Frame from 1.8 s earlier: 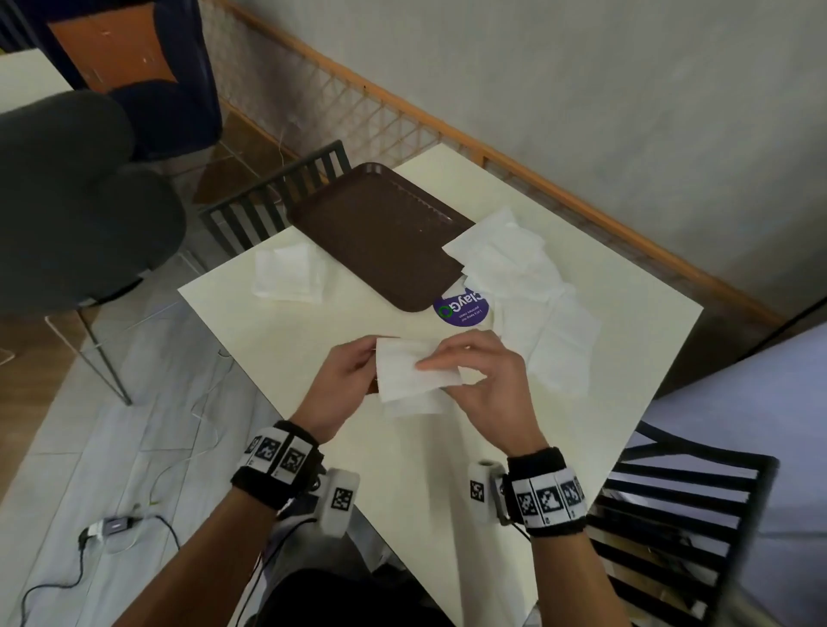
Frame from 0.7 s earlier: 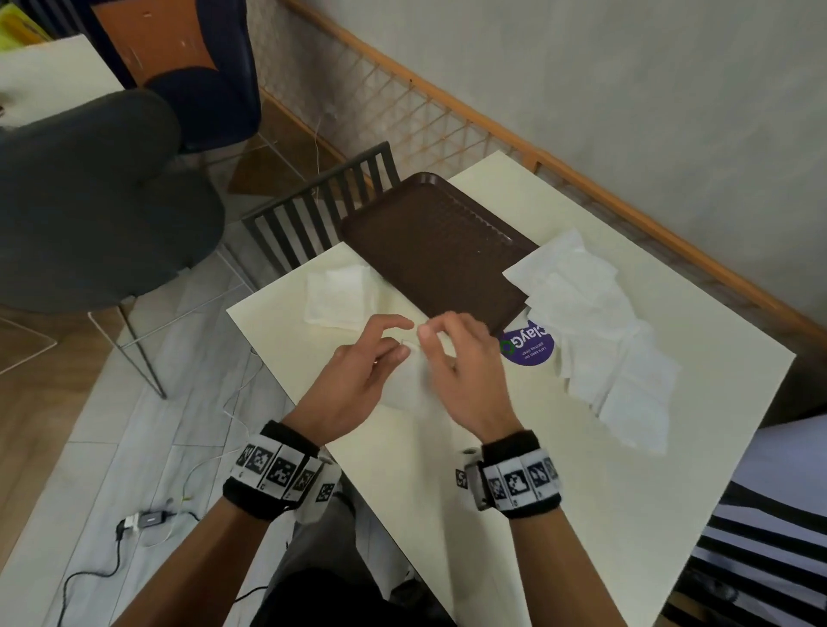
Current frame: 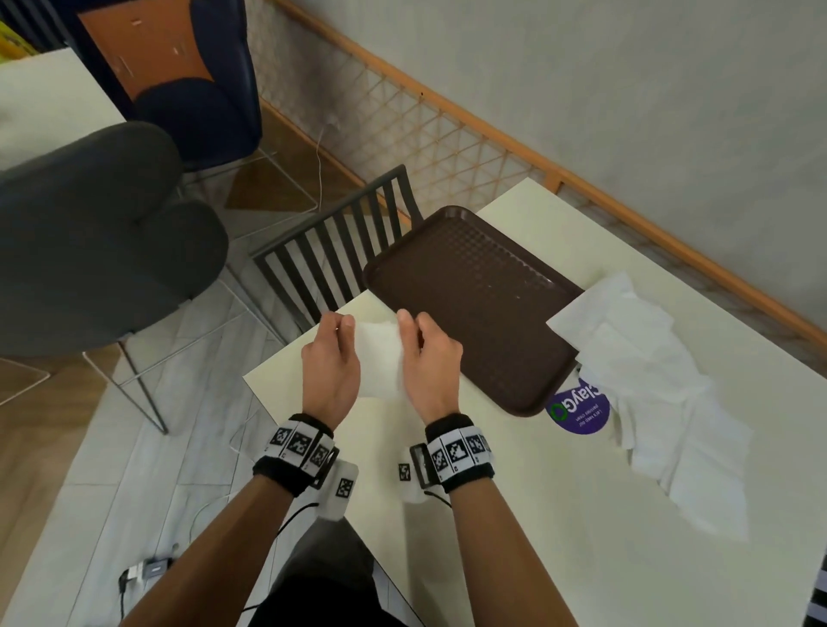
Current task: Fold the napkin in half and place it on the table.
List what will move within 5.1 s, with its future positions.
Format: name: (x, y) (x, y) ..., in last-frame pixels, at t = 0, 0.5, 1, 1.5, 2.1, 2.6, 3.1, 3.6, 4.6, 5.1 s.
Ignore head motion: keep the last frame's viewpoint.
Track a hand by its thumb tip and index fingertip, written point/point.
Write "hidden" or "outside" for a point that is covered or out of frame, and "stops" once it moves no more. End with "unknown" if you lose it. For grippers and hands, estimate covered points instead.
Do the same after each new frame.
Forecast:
white paper napkin: (379, 358) (378, 344) (361, 352) stops
pile of loose white napkins: (653, 394) (653, 394) (644, 371) (631, 444) (617, 488) (690, 487) stops
white paper napkin: hidden hidden hidden hidden hidden (800, 604) (659, 606) outside outside (531, 517)
left hand: (343, 318)/(350, 335) (377, 361)/(367, 345) (472, 465)/(473, 451) (567, 521)/(563, 514) (578, 587)/(569, 523) (650, 532)/(620, 449) (568, 513)/(546, 499) (626, 523)/(612, 516) (584, 510)/(594, 529) (457, 409)/(448, 432)
right hand: (406, 316)/(409, 345) (393, 336)/(405, 333) (648, 410)/(671, 394) (621, 509)/(642, 490) (670, 447)/(692, 441) (695, 509)/(695, 511) (616, 507)/(645, 514) (704, 523)/(701, 506) (697, 536)/(674, 545) (507, 383)/(522, 423)

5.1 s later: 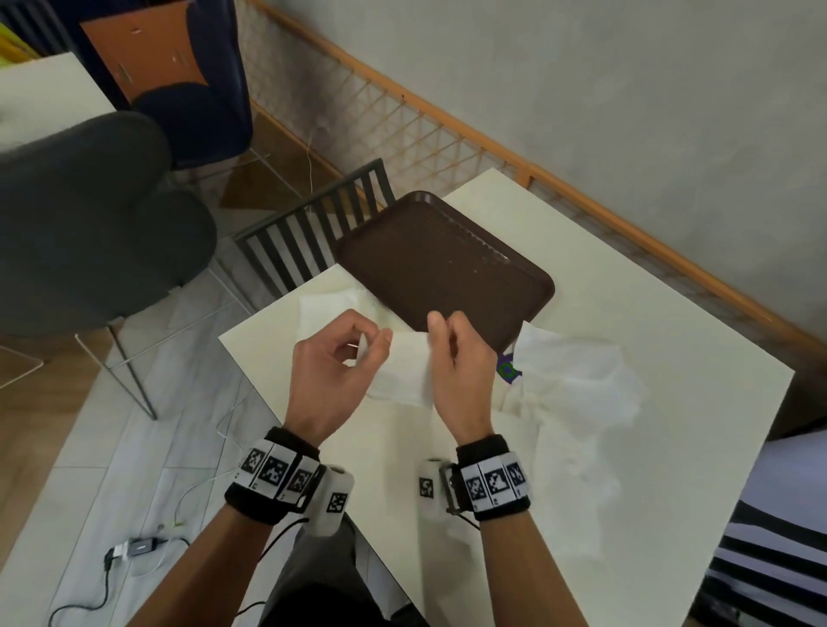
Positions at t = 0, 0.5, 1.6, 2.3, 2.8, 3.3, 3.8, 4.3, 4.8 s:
white paper napkin: (403, 367) (340, 314) (338, 323) stops
white paper napkin: hidden (499, 459) (509, 425) (560, 495) (498, 510) (384, 400) stops
white paper napkin: hidden hidden hidden hidden hidden hidden (563, 453) (576, 491) (548, 481)
left hand: (386, 333)/(376, 350) (325, 325)/(319, 308) (514, 431)/(512, 418) (481, 427)/(510, 446) (496, 455)/(485, 474) (384, 392)/(368, 372) (452, 419)/(444, 396) (543, 466)/(528, 472) (523, 453)/(494, 420)
right hand: (434, 316)/(444, 347) (355, 321)/(357, 313) (526, 441)/(547, 455) (603, 454)/(591, 466) (515, 436)/(501, 448) (544, 418)/(565, 426) (553, 449)/(569, 453) (586, 438)/(564, 437) (559, 443)/(556, 441)

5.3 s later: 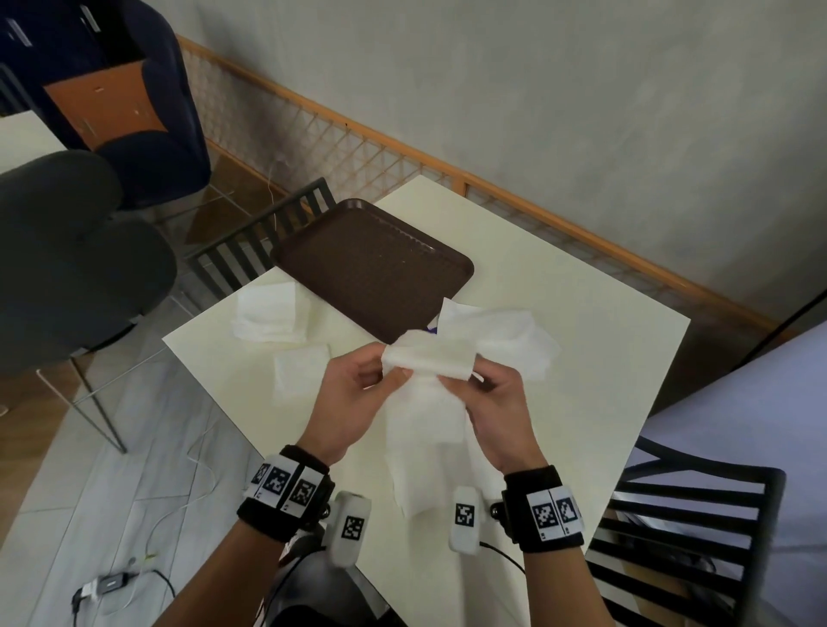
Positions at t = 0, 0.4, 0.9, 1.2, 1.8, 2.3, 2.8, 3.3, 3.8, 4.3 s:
white paper napkin: (428, 381) (432, 392) (404, 417) (367, 402) (309, 366) (300, 369) stops
white paper napkin: hidden hidden hidden hidden hidden (418, 433) (426, 438) (419, 432) (396, 444) (407, 445)
left hand: (404, 368)/(410, 358) (392, 358)/(406, 357) (376, 380)/(381, 400) (356, 364)/(341, 395) (313, 372)/(301, 355) (417, 437)/(404, 430) (415, 418)/(415, 404) (415, 434)/(399, 408) (378, 459)/(359, 432) (371, 446)/(360, 427)
right hand: (441, 374)/(439, 355) (454, 368)/(450, 372) (454, 360)/(435, 377) (393, 356)/(409, 383) (430, 404)/(442, 402) (450, 429)/(452, 429) (438, 425)/(446, 406) (436, 407)/(430, 412) (415, 458)/(434, 433) (436, 442)/(443, 441)

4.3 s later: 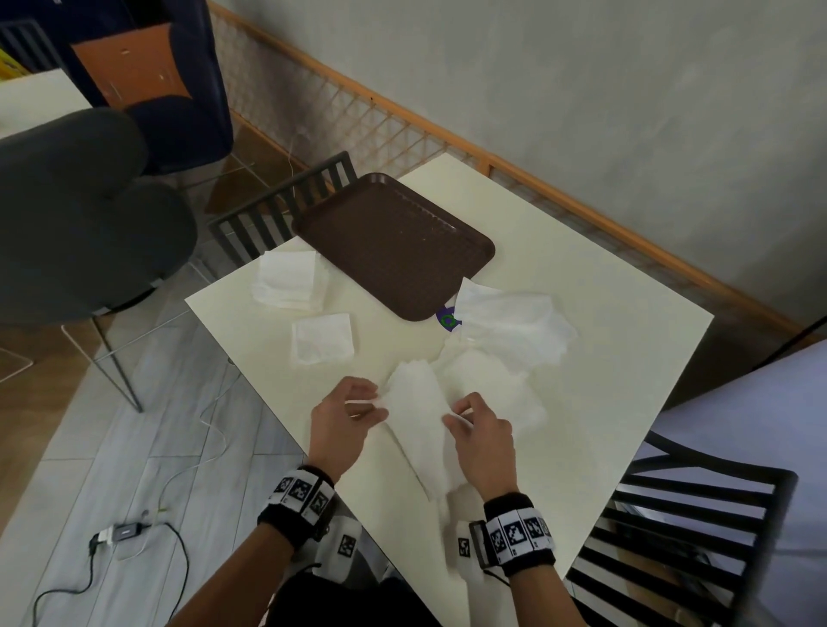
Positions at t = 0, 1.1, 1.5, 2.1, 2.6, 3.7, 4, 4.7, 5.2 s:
white paper napkin: (420, 416) (462, 338) (443, 333) (432, 353) (382, 371) (322, 332) stops
white paper napkin: hidden hidden hidden hidden hidden (428, 435) (430, 432) (444, 432) (442, 389)
left hand: (385, 415)/(375, 396) (429, 302)/(426, 307) (424, 325)/(425, 324) (387, 319)/(406, 328) (381, 331)/(380, 350) (415, 409)/(411, 392) (430, 456)/(417, 407) (416, 392)/(407, 393) (408, 394)/(397, 389)
right hand: (448, 417)/(456, 415) (476, 362)/(472, 328) (458, 331)/(457, 320) (459, 345)/(450, 343) (396, 320)/(402, 344) (437, 440)/(444, 415) (439, 435)/(444, 408) (463, 412)/(472, 412) (479, 390)/(484, 395)

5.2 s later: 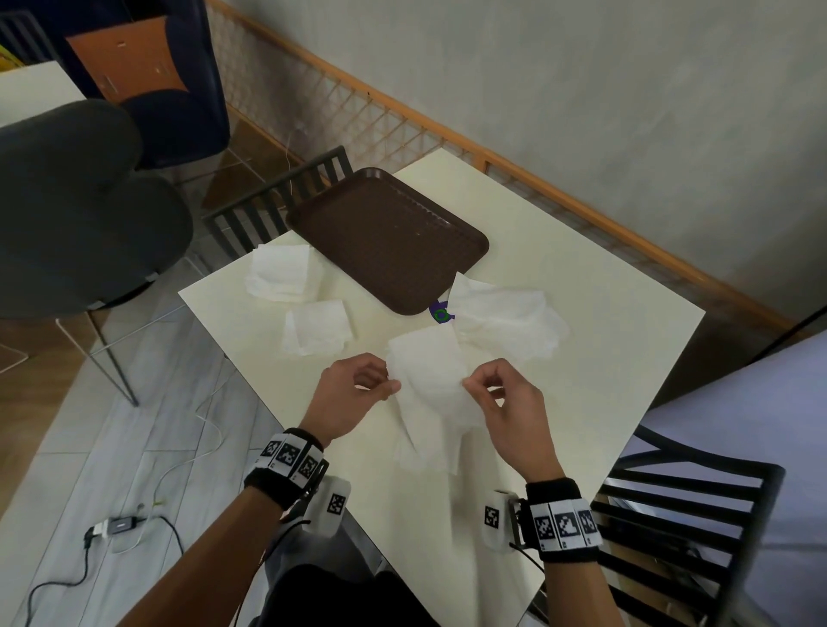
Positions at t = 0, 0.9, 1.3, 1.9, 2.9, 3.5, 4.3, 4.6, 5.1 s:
white paper napkin: (432, 381) (446, 318) (439, 361) (405, 367) (322, 318) (306, 316) stops
white paper napkin: hidden hidden hidden hidden (406, 383) (413, 347) (395, 359) (389, 366) (361, 353)
left hand: (399, 386)/(387, 381) (421, 336)/(421, 330) (395, 331)/(410, 330) (397, 337)/(406, 347) (337, 344)/(323, 319) (402, 343)/(399, 335) (361, 331)/(372, 335) (354, 334)/(369, 347) (357, 329)/(338, 342)
right hand: (469, 382)/(474, 387) (464, 347)/(476, 335) (463, 350)/(457, 345) (423, 326)/(423, 344) (426, 385)/(440, 378) (432, 348)/(429, 343) (428, 354)/(425, 363) (451, 331)/(441, 341) (397, 301)/(401, 326)

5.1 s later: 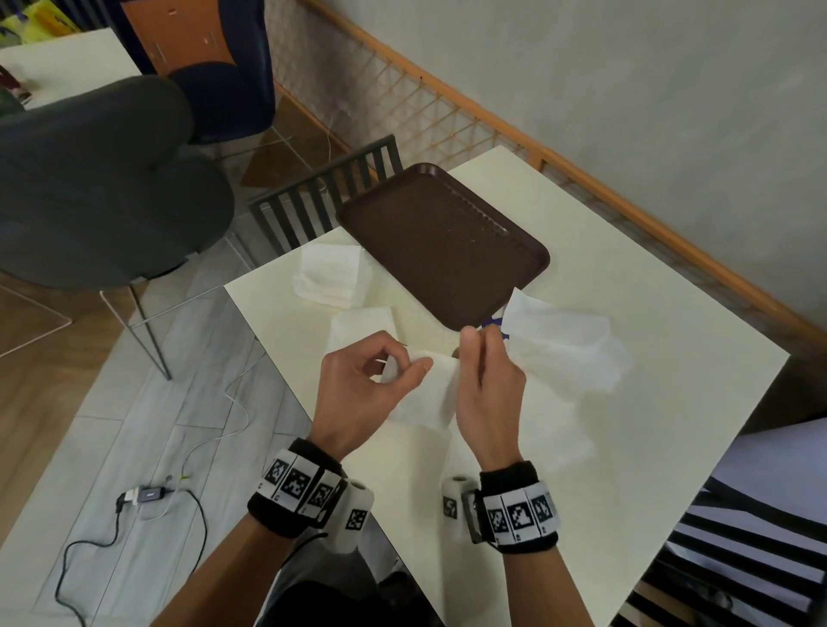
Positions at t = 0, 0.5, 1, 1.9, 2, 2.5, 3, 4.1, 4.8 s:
white paper napkin: (429, 390) (369, 322) (364, 335) (364, 335) (364, 335) (364, 335) (364, 335) hidden hidden
white paper napkin: hidden hidden hidden (532, 416) (537, 411) (524, 408) (514, 421) (367, 333) (366, 342)
white paper napkin: hidden hidden (476, 444) (433, 470) (433, 470) (433, 470) (433, 470) (433, 470) (433, 443)
left hand: (423, 361)/(403, 374) (359, 329)/(353, 315) (405, 396)/(407, 384) (464, 386)/(447, 384) (483, 391)/(482, 394) (472, 387)/(483, 387) (447, 370)/(475, 380) (364, 342)/(349, 323) (440, 450)/(431, 436)
right hand: (469, 332)/(470, 360) (392, 319)/(390, 313) (496, 404)/(483, 389) (529, 394)/(559, 414) (540, 382)/(565, 404) (528, 407)/(526, 394) (537, 394)/(533, 401) (430, 334)/(431, 346) (459, 432)/(467, 432)

